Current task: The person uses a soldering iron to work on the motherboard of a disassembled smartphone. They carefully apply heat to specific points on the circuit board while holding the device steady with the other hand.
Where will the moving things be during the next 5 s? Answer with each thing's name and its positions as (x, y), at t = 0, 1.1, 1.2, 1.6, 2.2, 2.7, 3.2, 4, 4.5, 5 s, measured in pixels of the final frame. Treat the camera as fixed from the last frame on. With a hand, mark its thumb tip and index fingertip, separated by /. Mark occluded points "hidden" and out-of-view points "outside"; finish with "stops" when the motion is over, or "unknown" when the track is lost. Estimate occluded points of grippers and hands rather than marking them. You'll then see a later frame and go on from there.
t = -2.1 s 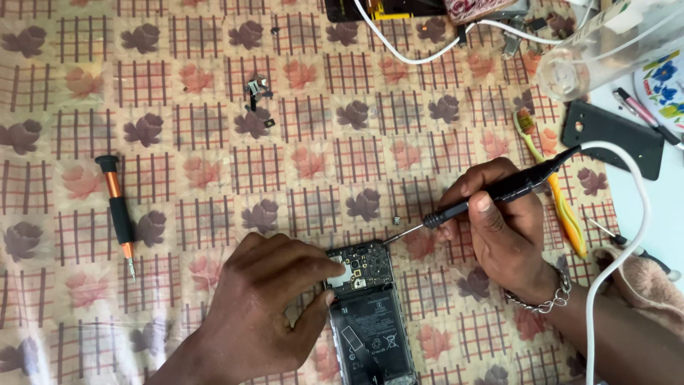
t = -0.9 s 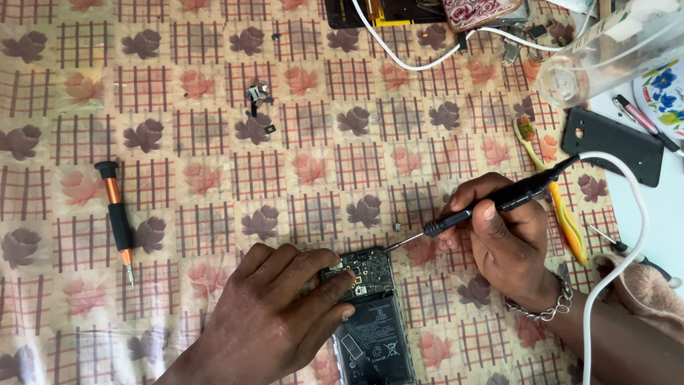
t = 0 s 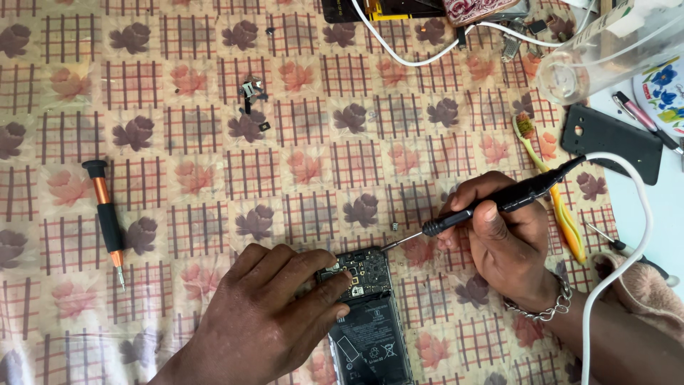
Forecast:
black soldering iron with white cord: (499, 200) (500, 199) (501, 200) (510, 225) (517, 255) (519, 254) (518, 252) (513, 247) (513, 242) (516, 240)
right hand: (492, 208)/(460, 206) (491, 208)/(461, 206) (488, 210)/(462, 206) (476, 234)/(463, 223) (476, 255)/(466, 243) (483, 259)/(474, 245) (481, 254)/(472, 244) (482, 251)/(467, 242) (481, 249)/(465, 240) (489, 245)/(472, 236)

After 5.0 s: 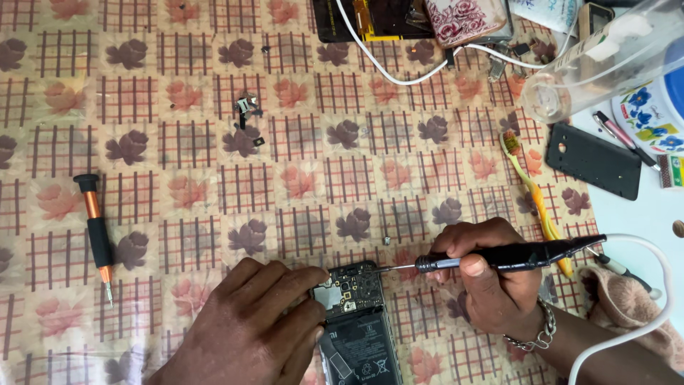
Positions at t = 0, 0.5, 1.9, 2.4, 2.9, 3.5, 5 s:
black soldering iron with white cord: (500, 257) (499, 259) (501, 253) (500, 253) (499, 252) (493, 239) (482, 257)
right hand: (474, 262)/(458, 252) (474, 265)/(459, 252) (478, 258)/(465, 247) (476, 258)/(462, 247) (476, 257)/(462, 247) (468, 250)/(455, 241) (448, 264)/(434, 248)

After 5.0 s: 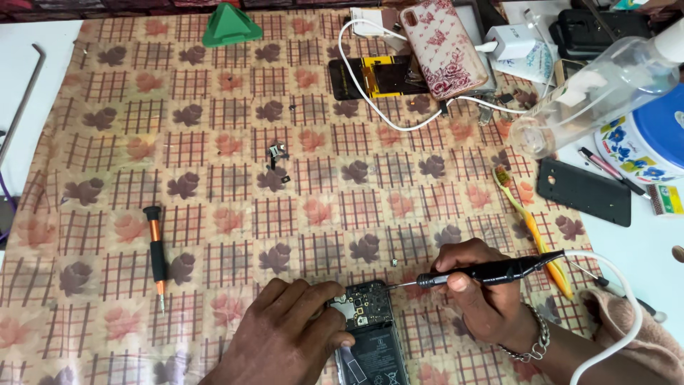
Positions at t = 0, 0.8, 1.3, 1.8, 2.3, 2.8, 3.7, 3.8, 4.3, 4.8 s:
black soldering iron with white cord: (486, 273) (484, 277) (475, 280) (473, 279) (481, 282) (480, 280) (476, 292) (474, 296) (473, 331) (470, 351)
left hand: (351, 344)/(331, 327) (345, 338)/(333, 325) (348, 351)/(336, 323) (343, 336)/(328, 329) (335, 318)/(325, 320) (340, 318)/(326, 315) (338, 316)/(337, 302) (338, 316)/(336, 302) (340, 318)/(338, 309) (339, 321)/(339, 309)
right hand: (455, 278)/(443, 267) (469, 281)/(448, 259) (453, 283)/(440, 269) (453, 281)/(440, 266) (460, 283)/(446, 267) (462, 282)/(445, 267) (449, 295)/(439, 272) (444, 297)/(438, 280) (430, 332)/(431, 305) (432, 328)/(444, 323)

